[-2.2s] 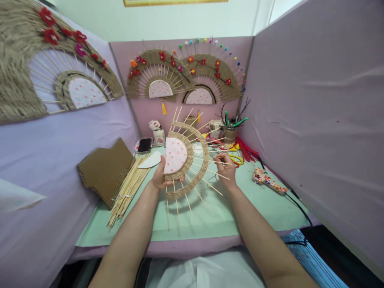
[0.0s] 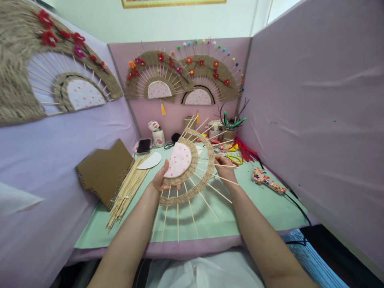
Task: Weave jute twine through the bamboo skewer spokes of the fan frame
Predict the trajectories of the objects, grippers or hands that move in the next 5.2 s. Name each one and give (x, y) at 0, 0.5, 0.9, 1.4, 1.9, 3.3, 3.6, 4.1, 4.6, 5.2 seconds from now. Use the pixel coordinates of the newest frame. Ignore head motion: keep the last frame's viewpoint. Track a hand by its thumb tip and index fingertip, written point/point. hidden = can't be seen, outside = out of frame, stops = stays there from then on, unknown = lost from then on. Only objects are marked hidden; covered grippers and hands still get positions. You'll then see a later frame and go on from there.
semicircular fan frame with bamboo spokes: (190, 167) (164, 152) (154, 148) (188, 165) (191, 167) (175, 181) (177, 183) (178, 181) (185, 190) (184, 190)
strand of jute twine: (216, 159) (212, 160) (206, 168) (214, 156) (215, 159) (216, 159) (219, 157) (216, 158) (211, 163) (209, 164)
left hand: (167, 159)/(187, 169) (146, 156)/(166, 154) (137, 155)/(157, 151) (169, 159)/(187, 169) (175, 166)/(185, 172) (163, 178)/(168, 170) (165, 180)/(171, 172) (165, 178)/(172, 171) (171, 188)/(179, 180) (169, 188)/(177, 176)
right hand: (212, 158)/(212, 160) (214, 159)/(213, 162) (208, 172)/(209, 168) (210, 163)/(209, 152) (213, 159)/(214, 162) (217, 158)/(216, 159) (220, 156)/(219, 157) (218, 158)/(216, 158) (210, 162)/(211, 165) (208, 162)/(212, 167)

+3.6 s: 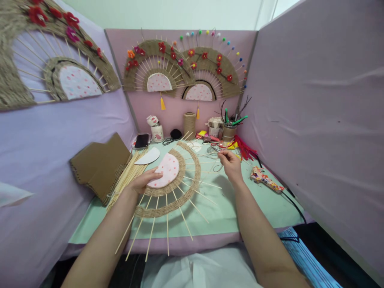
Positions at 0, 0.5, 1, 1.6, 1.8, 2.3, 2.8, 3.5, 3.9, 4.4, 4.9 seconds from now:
semicircular fan frame with bamboo spokes: (175, 179) (176, 178) (183, 187) (182, 186) (182, 187) (182, 190) (183, 193) (185, 193) (183, 189) (183, 188) (185, 193)
strand of jute twine: (219, 154) (216, 155) (210, 160) (208, 161) (212, 158) (221, 154) (225, 152) (206, 156) (199, 150) (209, 149) (213, 146)
left hand: (163, 176)/(169, 168) (164, 174)/(170, 167) (169, 185)/(177, 176) (167, 185)/(175, 173) (167, 184)/(175, 173) (167, 187)/(176, 176) (168, 189)/(178, 180) (168, 191)/(177, 183) (168, 185)/(177, 175) (170, 179)/(175, 171) (173, 183)/(180, 176)
right hand: (220, 154)/(219, 154) (217, 155)/(216, 156) (209, 160)/(210, 162) (208, 159)/(211, 165) (212, 157)/(213, 159) (223, 152)/(221, 155) (226, 151)/(224, 151) (204, 156)/(205, 159) (199, 150)/(199, 152) (209, 148)/(209, 151) (214, 147)/(213, 148)

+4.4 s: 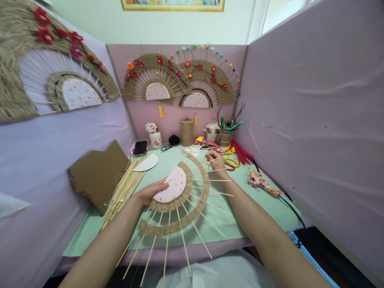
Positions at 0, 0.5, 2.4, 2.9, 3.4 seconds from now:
semicircular fan frame with bamboo spokes: (181, 194) (184, 200) (192, 205) (196, 205) (196, 208)
strand of jute twine: (207, 155) (211, 152) (199, 162) stops
left hand: (169, 185)/(173, 177) (172, 190)/(179, 183) (181, 194)/(187, 191) (199, 166)/(203, 168) (199, 168)/(203, 163)
right hand: (207, 154)/(207, 157) (211, 153)/(210, 153) (199, 161)/(201, 165) unknown

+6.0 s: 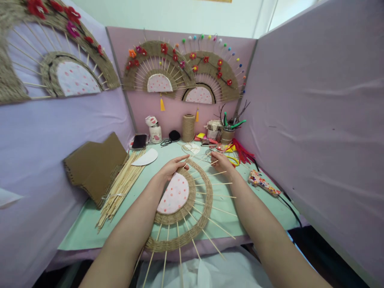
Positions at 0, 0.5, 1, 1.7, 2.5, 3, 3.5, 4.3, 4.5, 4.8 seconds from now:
semicircular fan frame with bamboo spokes: (185, 203) (184, 202) (183, 198) (177, 190) (177, 193) (177, 195) (178, 195) (177, 194) (177, 193) (177, 191)
strand of jute twine: (211, 154) (210, 156) (202, 165) (195, 163) (197, 161) (197, 161) (197, 161) (208, 154) (209, 153) (206, 157)
left hand: (186, 163)/(189, 155) (184, 160)/(185, 153) (181, 158)/(182, 150) (172, 158)/(171, 152) (169, 151)/(173, 147) (170, 153)/(175, 148) (171, 153)/(175, 148) (171, 154)/(174, 149) (170, 153)/(173, 149) (166, 151)/(169, 145)
right hand: (211, 152)/(211, 156) (209, 154)/(212, 156) (202, 168)/(204, 168) (194, 163)/(193, 164) (197, 162)/(196, 163) (198, 161)/(196, 163) (199, 161)/(197, 162) (209, 154)/(210, 153) (210, 154)/(210, 153) (209, 152)/(204, 156)

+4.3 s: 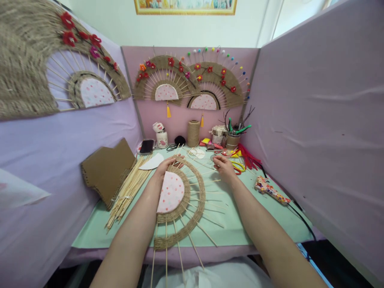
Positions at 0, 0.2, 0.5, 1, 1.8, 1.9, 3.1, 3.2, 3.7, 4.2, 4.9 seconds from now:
semicircular fan frame with bamboo spokes: (182, 198) (182, 198) (182, 195) (185, 194) (184, 189) (179, 183) (179, 174) (179, 173) (181, 171) stops
strand of jute twine: (213, 159) (214, 159) (210, 162) (205, 170) (206, 167) (208, 164) (210, 160) (209, 163) (204, 163) (209, 162) (214, 160)
left hand: (177, 159)/(180, 154) (175, 158)/(179, 153) (172, 156)/(174, 150) (174, 158)/(178, 158) (176, 170)/(175, 168) (175, 164)/(172, 165) (170, 156)/(167, 158) (170, 156)/(168, 158) (169, 155)/(166, 158) (168, 155)/(165, 158) (166, 156)/(163, 159)
right hand: (214, 159)/(215, 158) (214, 159)/(215, 158) (214, 157)/(209, 161) (206, 168)/(204, 174) (207, 164)/(205, 170) (211, 159)/(206, 165) (218, 154)/(210, 160) (217, 154)/(207, 162) (217, 154)/(205, 163) (213, 157)/(208, 163) (215, 157)/(212, 162)

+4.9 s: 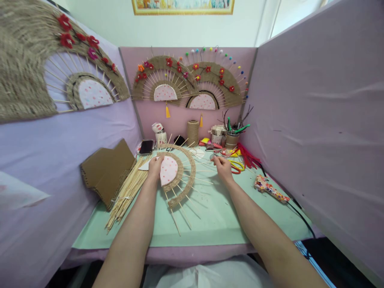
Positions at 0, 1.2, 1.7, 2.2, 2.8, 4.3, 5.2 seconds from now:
semicircular fan frame with bamboo spokes: (178, 170) (179, 169) (184, 164) (177, 160) (172, 157) (167, 153) (161, 149)
strand of jute twine: (213, 159) (202, 165) (207, 163) (204, 164) (208, 160) (202, 164) (202, 165)
left hand: (165, 156)/(162, 159) (165, 157)/(163, 159) (174, 161)/(176, 157) (169, 158)/(169, 153) (165, 157)/(165, 152) (162, 156)/(161, 151) (157, 154)/(156, 150)
right hand: (214, 157)/(211, 161) (206, 162)/(202, 165) (209, 160)/(206, 163) (207, 161)/(204, 164) (210, 159)/(207, 161) (204, 164)/(201, 165) (205, 164)/(202, 167)

